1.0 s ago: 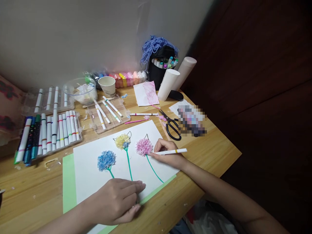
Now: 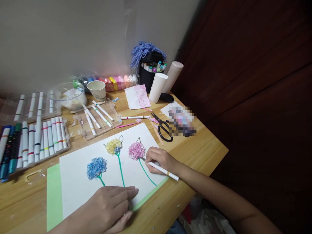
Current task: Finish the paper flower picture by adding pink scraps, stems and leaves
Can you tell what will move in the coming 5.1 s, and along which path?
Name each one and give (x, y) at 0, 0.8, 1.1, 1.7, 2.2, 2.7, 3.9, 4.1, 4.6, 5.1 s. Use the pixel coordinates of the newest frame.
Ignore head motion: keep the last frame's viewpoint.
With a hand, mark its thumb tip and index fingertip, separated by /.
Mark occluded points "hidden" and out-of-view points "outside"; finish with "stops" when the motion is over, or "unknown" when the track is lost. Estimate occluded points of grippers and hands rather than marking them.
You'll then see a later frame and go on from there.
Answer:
white marker with olive-yellow band: (161, 170) (165, 172) (169, 169) (169, 163) (168, 161) (167, 158) (165, 152) stops
right hand: (148, 162)/(150, 165) (155, 163)/(157, 165) (156, 165)/(159, 166) (155, 163)/(158, 164) (154, 162)/(156, 160) (153, 157)/(156, 156) (148, 155)/(157, 159) (148, 155)/(157, 160) (148, 151)/(157, 157) (147, 148)/(154, 154)

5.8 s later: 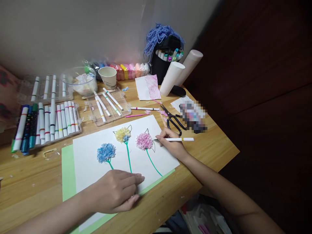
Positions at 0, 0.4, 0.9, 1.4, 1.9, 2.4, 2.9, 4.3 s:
white marker with olive-yellow band: (174, 140) (179, 152) (163, 164) (163, 161) (154, 156) (144, 151) (144, 152) (148, 156)
right hand: (156, 136)/(162, 141) (157, 151)/(164, 147) (150, 168)/(150, 162) (149, 162)/(150, 159) (144, 154)/(140, 154) (136, 150)/(133, 152) (136, 151)/(135, 153) (140, 152)/(140, 156)

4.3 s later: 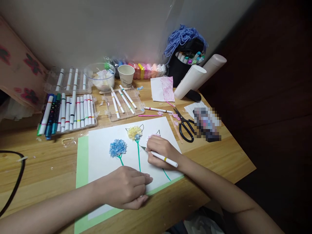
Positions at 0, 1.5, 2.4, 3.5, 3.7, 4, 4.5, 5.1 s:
white marker with olive-yellow band: (159, 157) (163, 156) (167, 150) (195, 131) (191, 139) (194, 142) (182, 166) (178, 145)
white paper with three flowers: (134, 158) (134, 158) (134, 158) (134, 158) (134, 158) (134, 158) (134, 157) (132, 150)
left hand: (147, 197)/(143, 194) (147, 199)/(142, 195) (147, 199)/(141, 196) (150, 213)/(148, 200) (151, 209)/(149, 197) (153, 202)/(149, 195) (151, 208)/(145, 199) (150, 202)/(144, 193)
right hand: (151, 152)/(152, 156) (153, 151)/(156, 154) (151, 144)/(159, 153) (190, 119)/(182, 127) (183, 127)/(175, 136) (184, 132)/(176, 141) (166, 165)/(170, 164) (163, 145)/(169, 145)

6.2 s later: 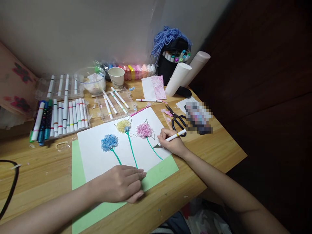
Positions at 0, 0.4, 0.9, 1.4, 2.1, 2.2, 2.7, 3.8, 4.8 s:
white marker with olive-yellow band: (170, 138) (170, 138) (171, 138) (176, 135) (171, 138) (171, 139) (174, 137) (176, 135) (172, 139)
right hand: (157, 138)/(166, 141) (157, 137)/(166, 141) (158, 137)/(167, 141) (164, 136)/(173, 138) (157, 137)/(166, 142) (158, 137)/(166, 142) (162, 139)/(171, 140) (166, 137)/(174, 138) (161, 136)/(170, 140)

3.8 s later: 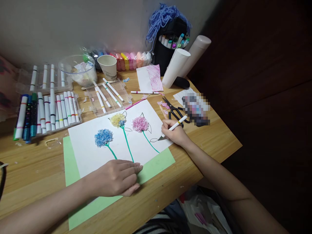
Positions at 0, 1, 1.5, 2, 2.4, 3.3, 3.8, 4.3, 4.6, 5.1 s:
white marker with olive-yellow band: (173, 127) (169, 132) (168, 133) (167, 133) (168, 131) (161, 149) (131, 159) (121, 156) (113, 141) (75, 127)
left hand: (138, 184)/(135, 182) (138, 185)/(133, 183) (140, 186)/(132, 183) (139, 186)/(132, 184) (138, 185)/(136, 182) (115, 190)/(111, 188) (102, 163)/(101, 166) (96, 177)/(102, 173) (84, 160)/(93, 165) (73, 139)/(70, 142)
right hand: (163, 130)/(170, 131) (157, 130)/(167, 133) (155, 132)/(164, 136) (154, 132)/(164, 136) (154, 128)/(162, 135) (148, 148)/(144, 146) (115, 163)/(113, 160) (98, 173)/(101, 172) (95, 154)/(88, 146) (106, 100)/(108, 101)

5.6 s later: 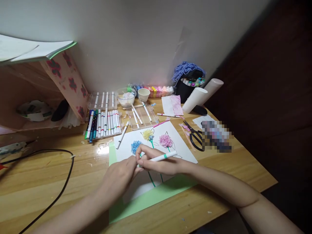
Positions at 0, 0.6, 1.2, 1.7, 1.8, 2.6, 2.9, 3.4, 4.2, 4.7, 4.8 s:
white marker with green band: (158, 159) (160, 162) (163, 161) (158, 164) (159, 164) (161, 164) (165, 160) (159, 164) (164, 158) (164, 159) (161, 158)
left hand: (140, 168)/(138, 168) (123, 176)/(121, 183) (125, 180)/(125, 182) stops
right hand: (137, 163)/(138, 161) (144, 163)/(149, 163) (145, 159)/(154, 165) (140, 168)/(148, 168) (140, 169)/(148, 168) (143, 167)/(151, 170) (148, 162)/(158, 165) (142, 166)/(149, 167) (147, 160)/(155, 162) (147, 162)/(154, 163) (145, 164)/(150, 162)

